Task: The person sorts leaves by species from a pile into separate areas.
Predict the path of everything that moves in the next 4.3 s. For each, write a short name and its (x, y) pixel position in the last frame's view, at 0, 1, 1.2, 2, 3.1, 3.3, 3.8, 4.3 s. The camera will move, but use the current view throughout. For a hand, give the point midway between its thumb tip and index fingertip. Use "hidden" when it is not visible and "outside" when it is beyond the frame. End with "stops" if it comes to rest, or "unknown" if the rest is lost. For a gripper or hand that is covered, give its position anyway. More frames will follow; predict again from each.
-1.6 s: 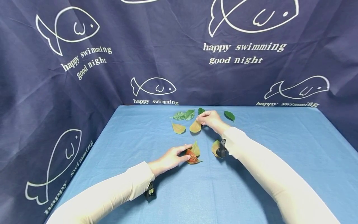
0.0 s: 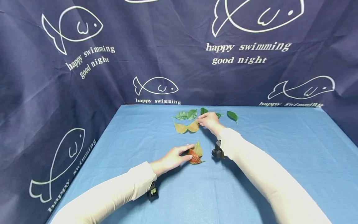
right hand: (201, 120) (208, 119) (210, 119) (216, 124) (224, 141) (224, 143) (224, 142) (222, 137)

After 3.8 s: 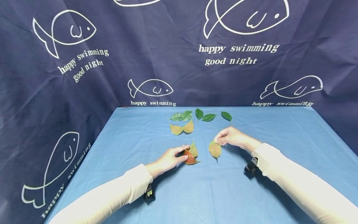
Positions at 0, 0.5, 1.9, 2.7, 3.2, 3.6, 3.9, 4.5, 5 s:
yellow oval leaf: (215, 149) (212, 145) (202, 127) stops
right hand: (219, 142) (216, 137) (207, 121) (206, 121) (207, 121) (209, 122) (208, 122) (203, 127) (200, 133)

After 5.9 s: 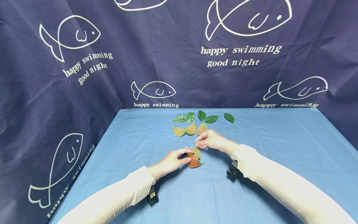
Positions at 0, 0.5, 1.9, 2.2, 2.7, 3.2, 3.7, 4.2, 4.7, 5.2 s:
yellow-green leaf: (197, 152) (197, 152) (199, 152) (200, 150) (202, 146) (205, 139) (211, 134) (215, 131) stops
right hand: (198, 144) (199, 145) (201, 143) (203, 140) (206, 137) (211, 130) (218, 126) (222, 123) stops

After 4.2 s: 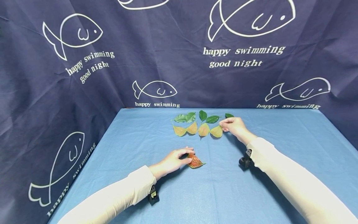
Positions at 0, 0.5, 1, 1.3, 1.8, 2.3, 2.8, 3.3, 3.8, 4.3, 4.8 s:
right hand: (224, 124) (223, 122) (224, 123) (226, 123) (230, 121) (226, 120) (221, 121) (215, 127) (201, 147) (198, 160) (199, 160)

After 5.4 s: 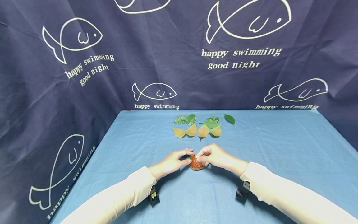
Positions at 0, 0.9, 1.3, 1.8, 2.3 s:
red-orange veined leaf: (196, 163) (214, 145) (226, 133) (230, 130) (230, 130)
right hand: (200, 161) (220, 142) (230, 132) (235, 127) (236, 129)

